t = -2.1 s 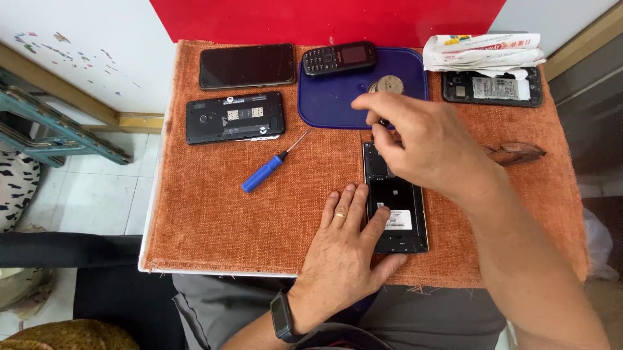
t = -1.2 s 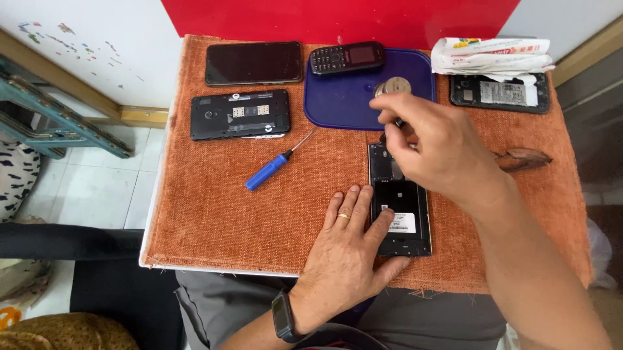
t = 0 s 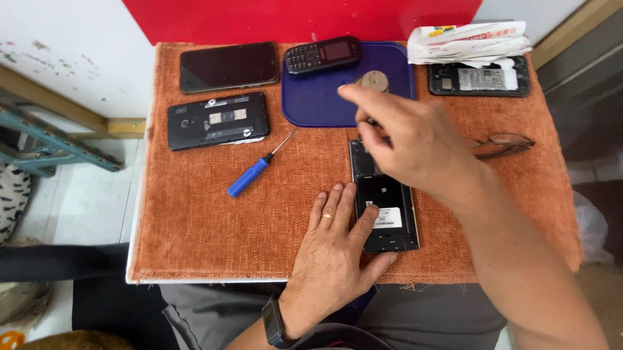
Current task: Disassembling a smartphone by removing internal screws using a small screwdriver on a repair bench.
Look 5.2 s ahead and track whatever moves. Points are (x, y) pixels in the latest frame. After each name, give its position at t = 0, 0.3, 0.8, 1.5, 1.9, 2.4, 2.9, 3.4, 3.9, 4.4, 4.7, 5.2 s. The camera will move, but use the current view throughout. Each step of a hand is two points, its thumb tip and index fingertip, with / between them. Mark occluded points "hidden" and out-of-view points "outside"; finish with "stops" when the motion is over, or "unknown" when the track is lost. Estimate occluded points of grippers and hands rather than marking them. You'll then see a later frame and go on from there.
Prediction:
right hand: (366, 115)/(343, 90) (354, 115)/(344, 89) (367, 117)/(340, 95) (362, 115)/(345, 98) (356, 117)/(353, 92) (363, 113)/(348, 100) (366, 110)/(345, 94) (353, 109)/(355, 98) (357, 114)/(357, 95) (366, 118)/(351, 99) (364, 122)/(349, 100) (359, 118)/(357, 106)

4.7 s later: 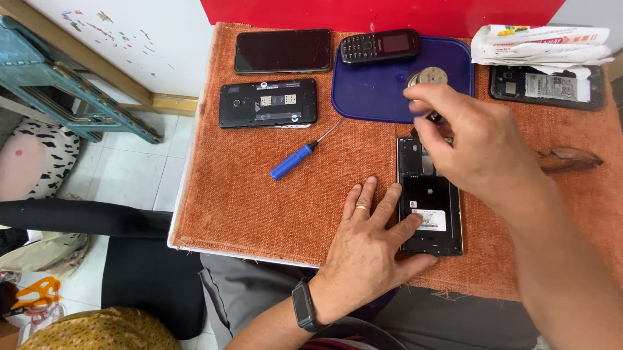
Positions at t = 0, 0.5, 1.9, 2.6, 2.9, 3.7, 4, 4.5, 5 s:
black precision screwdriver with metal cap: (433, 117) (433, 117) (429, 107) (421, 118) (419, 118) hidden hidden hidden hidden
right hand: (418, 120)/(407, 95) (413, 114)/(414, 102) (426, 103)/(405, 84) (412, 108)/(391, 91) (412, 114)/(394, 84) (414, 108)/(395, 91) (410, 111)/(394, 87) (404, 105)/(408, 94) (413, 108)/(397, 95)

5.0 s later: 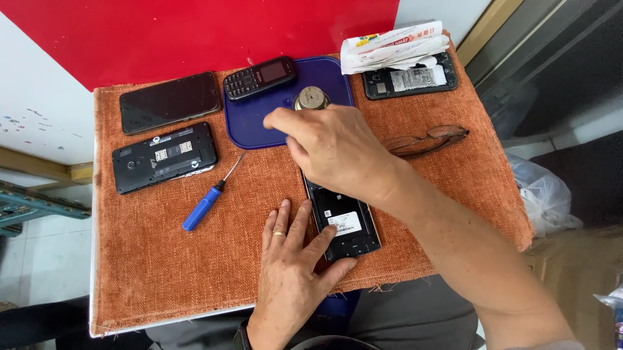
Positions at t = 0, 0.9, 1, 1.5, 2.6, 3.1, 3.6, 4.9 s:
left hand: (355, 259)/(333, 226) (352, 257)/(329, 221) (353, 257)/(329, 221) (355, 259)/(326, 209) (349, 264)/(328, 222) (350, 265)/(329, 224) (352, 260)/(332, 223) (349, 264)/(336, 230)
right hand: (292, 131)/(270, 124) (296, 133)/(271, 123) (291, 128)/(282, 119) (302, 135)/(273, 125) (308, 138)/(281, 116) (306, 133)/(283, 112) (287, 135)/(272, 113) (300, 136)/(268, 114)

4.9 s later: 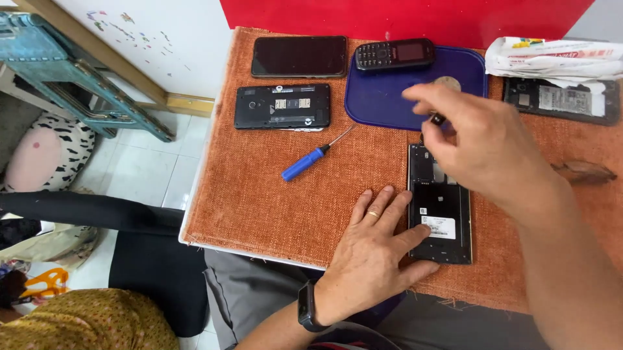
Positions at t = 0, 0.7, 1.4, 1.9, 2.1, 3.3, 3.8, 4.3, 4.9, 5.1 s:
right hand: (429, 124)/(407, 93) (432, 125)/(411, 91) (421, 120)/(408, 100) (436, 128)/(411, 100) (425, 123)/(424, 92) (420, 116)/(417, 98) (428, 118)/(411, 100) (431, 124)/(407, 96) (426, 126)/(404, 101) (428, 114)/(438, 124)

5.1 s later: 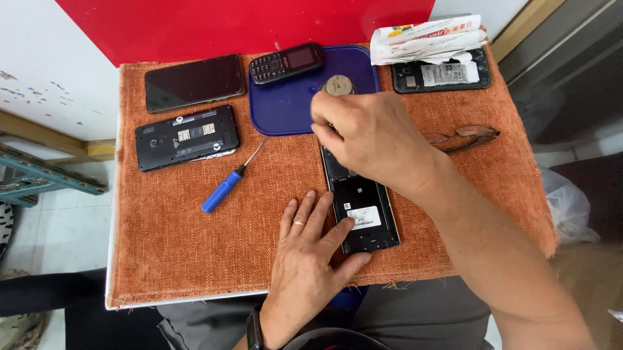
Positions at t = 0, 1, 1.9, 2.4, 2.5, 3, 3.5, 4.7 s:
black precision screwdriver with metal cap: (331, 126) hidden (326, 127) (335, 116) (333, 122) (336, 115) (335, 119) (329, 122)
left hand: (369, 254)/(351, 219) (367, 253)/(351, 218) (368, 254)/(352, 211) (366, 255)/(354, 226) (365, 255)/(354, 229) (365, 252)/(352, 229) (365, 253)/(349, 229) (366, 250)/(346, 231)
right hand: (320, 117)/(328, 125) (320, 123)/(288, 110) (324, 129)/(292, 111) (328, 116)/(309, 103) (328, 129)/(302, 108) (326, 116)/(316, 102) (326, 118)/(311, 105) (331, 128)/(296, 101)

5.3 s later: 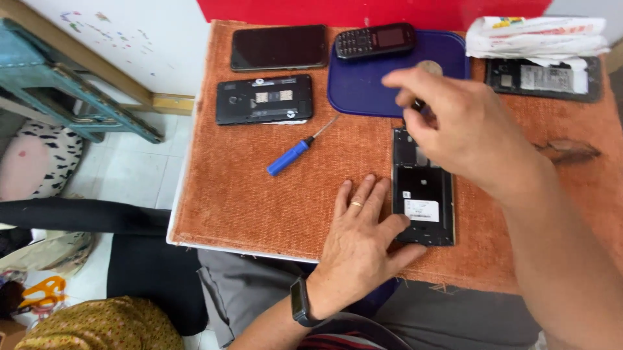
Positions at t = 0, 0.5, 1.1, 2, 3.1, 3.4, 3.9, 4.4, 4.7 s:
right hand: (411, 111)/(388, 80) (412, 97)/(407, 74) (419, 102)/(400, 80) (411, 105)/(385, 79) (413, 99)/(398, 78) (414, 98)/(397, 75) (407, 96)/(401, 82) (408, 108)/(384, 82) (412, 104)/(393, 79)

